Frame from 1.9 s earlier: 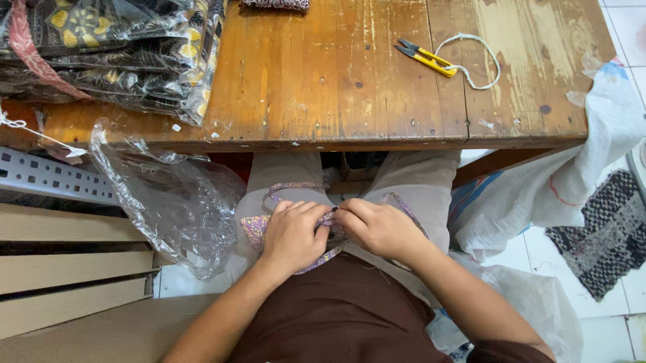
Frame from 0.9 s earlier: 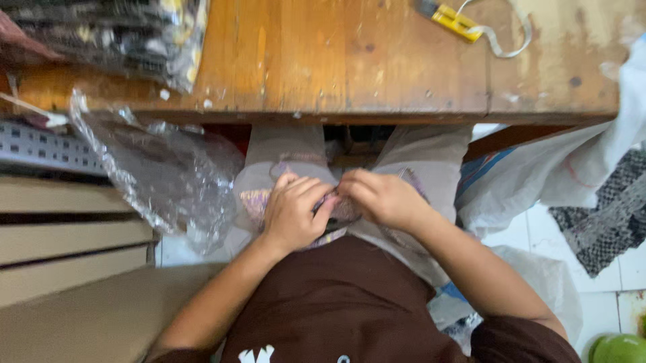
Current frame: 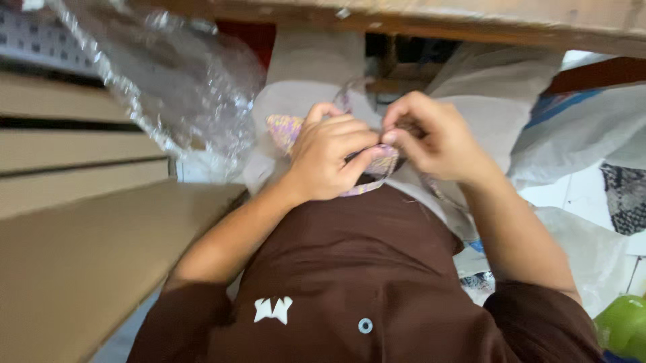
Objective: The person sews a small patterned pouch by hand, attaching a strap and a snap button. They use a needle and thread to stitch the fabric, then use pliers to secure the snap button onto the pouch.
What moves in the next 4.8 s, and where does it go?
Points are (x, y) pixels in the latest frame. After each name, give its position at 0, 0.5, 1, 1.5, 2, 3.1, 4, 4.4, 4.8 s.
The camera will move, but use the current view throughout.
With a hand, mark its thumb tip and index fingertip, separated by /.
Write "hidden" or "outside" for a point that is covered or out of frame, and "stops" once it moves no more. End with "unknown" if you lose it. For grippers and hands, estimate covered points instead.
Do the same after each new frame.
purple and yellow patterned pouch with strap: (328, 144) (336, 145) (329, 142) (330, 145) (330, 141) (329, 145) (353, 158) (364, 160) (355, 150)
left hand: (381, 154)/(377, 145) (389, 147)/(383, 140) (386, 151)/(380, 139) (379, 147)/(383, 135) (386, 150)/(380, 139) (384, 150)/(379, 140) (396, 163)/(396, 151) (400, 162)/(399, 151) (401, 163)/(392, 151)
right hand: (387, 134)/(392, 123) (399, 140)/(400, 137) (396, 143)/(397, 137) (396, 146)/(399, 134) (397, 147)/(399, 142) (394, 143)/(398, 140) (406, 154)/(408, 148) (419, 172)/(412, 158) (431, 142)/(434, 131)

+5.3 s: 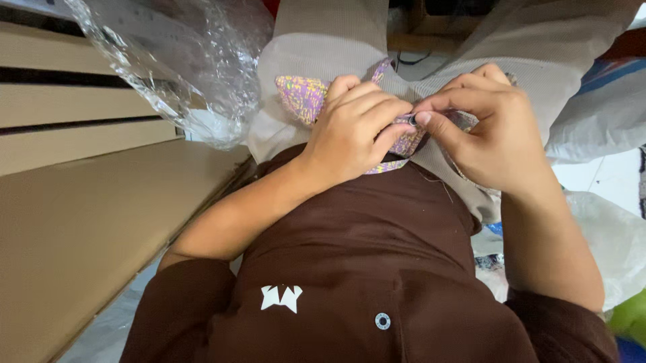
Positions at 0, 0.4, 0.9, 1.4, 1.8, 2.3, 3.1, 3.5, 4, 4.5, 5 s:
purple and yellow patterned pouch with strap: (343, 114) (345, 109) (343, 108) (344, 108) (344, 113) (343, 119) (389, 155) (390, 154) (396, 146) (380, 119) (357, 100)
left hand: (412, 128)/(406, 111) (410, 127)/(402, 101) (408, 127)/(404, 98) (403, 130)/(401, 116) (397, 134)/(402, 118) (396, 130)/(395, 123) (407, 151)/(409, 146) (404, 150)/(407, 145) (413, 143)/(414, 133) (427, 148)/(437, 121) (409, 135)/(423, 125)
right hand: (423, 120)/(426, 110) (431, 114)/(433, 105) (420, 114)/(425, 103) (422, 124)/(430, 130) (411, 127)/(424, 135) (405, 131)/(418, 130) (413, 153)/(423, 143) (411, 158)/(425, 153) (428, 153)/(433, 138) (451, 145)/(453, 139) (439, 142)/(435, 134)

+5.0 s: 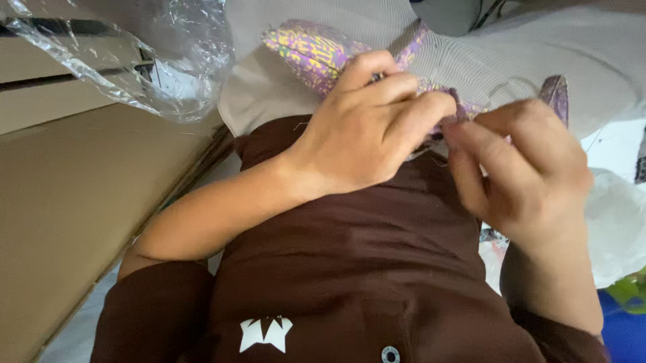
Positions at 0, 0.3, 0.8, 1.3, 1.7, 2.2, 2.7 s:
purple and yellow patterned pouch with strap: (351, 71) (353, 66) (375, 84) stops
left hand: (423, 124)/(443, 111) (427, 120)/(441, 112) (425, 123)/(430, 111) (424, 126)/(431, 113) (433, 106)/(435, 99) (432, 103)/(440, 85) (436, 101)/(440, 84)
right hand: (461, 131)/(460, 124) (458, 129)/(462, 123) (464, 108)/(473, 115) (443, 121)/(466, 129) (450, 111)/(461, 116) (450, 109)/(460, 111) (461, 114)/(467, 106)

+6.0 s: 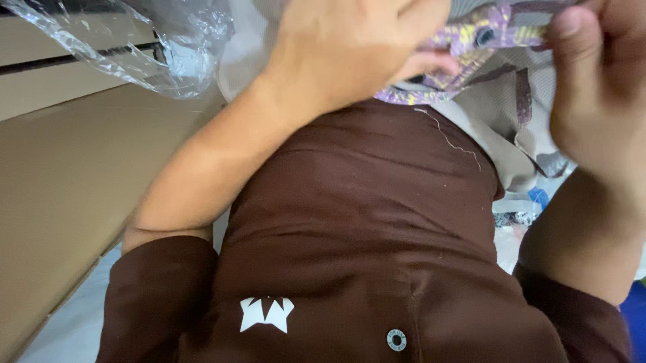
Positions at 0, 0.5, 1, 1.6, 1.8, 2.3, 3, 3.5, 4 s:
purple and yellow patterned pouch with strap: (429, 55) (427, 24) outside outside outside outside outside outside outside
left hand: (443, 63)/(427, 2) (451, 41)/(411, 3) (351, 48)/(347, 5) (383, 76)/(369, 60) (382, 71)/(365, 66) (381, 210)/(353, 207) (243, 191)/(233, 114) (532, 122)/(529, 111) (483, 120)/(485, 111)
right hand: (539, 32)/(545, 39) outside/(564, 5) (392, 87)/(403, 41) outside outside outside outside outside outside

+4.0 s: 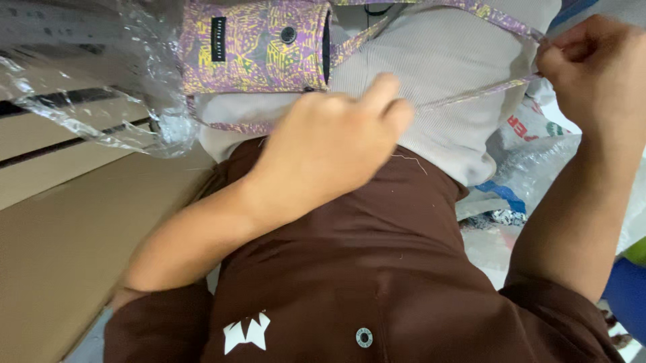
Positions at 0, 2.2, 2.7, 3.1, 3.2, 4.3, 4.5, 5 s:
purple and yellow patterned pouch with strap: (257, 47) outside outside outside outside outside outside outside
left hand: (384, 129)/(382, 122) outside unknown
right hand: (552, 56)/(549, 52) (532, 6)/(524, 9) (527, 15)/(542, 13) (529, 7)/(531, 11) (533, 2)/(530, 9) (566, 111)/(579, 119) (454, 137)/(483, 68) outside

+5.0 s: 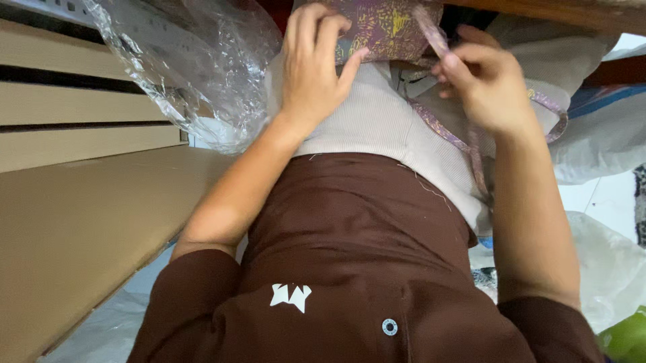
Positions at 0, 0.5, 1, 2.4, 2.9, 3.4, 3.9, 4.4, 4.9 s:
purple and yellow patterned pouch with strap: (373, 30) (347, 73) (337, 105) (334, 103) (342, 102) (336, 99) (328, 100) stops
left hand: (363, 47)/(342, 19) (336, 93)/(307, 28) (379, 118)/(381, 88) (403, 107)/(393, 103) (398, 94)/(392, 89) (402, 92)/(393, 90) (404, 105)/(392, 98) (402, 111)/(391, 100) (404, 116)/(390, 109)
right hand: (438, 52)/(433, 68) (399, 123)/(399, 116) (439, 126)/(437, 125) (527, 17)/(528, 16) unknown

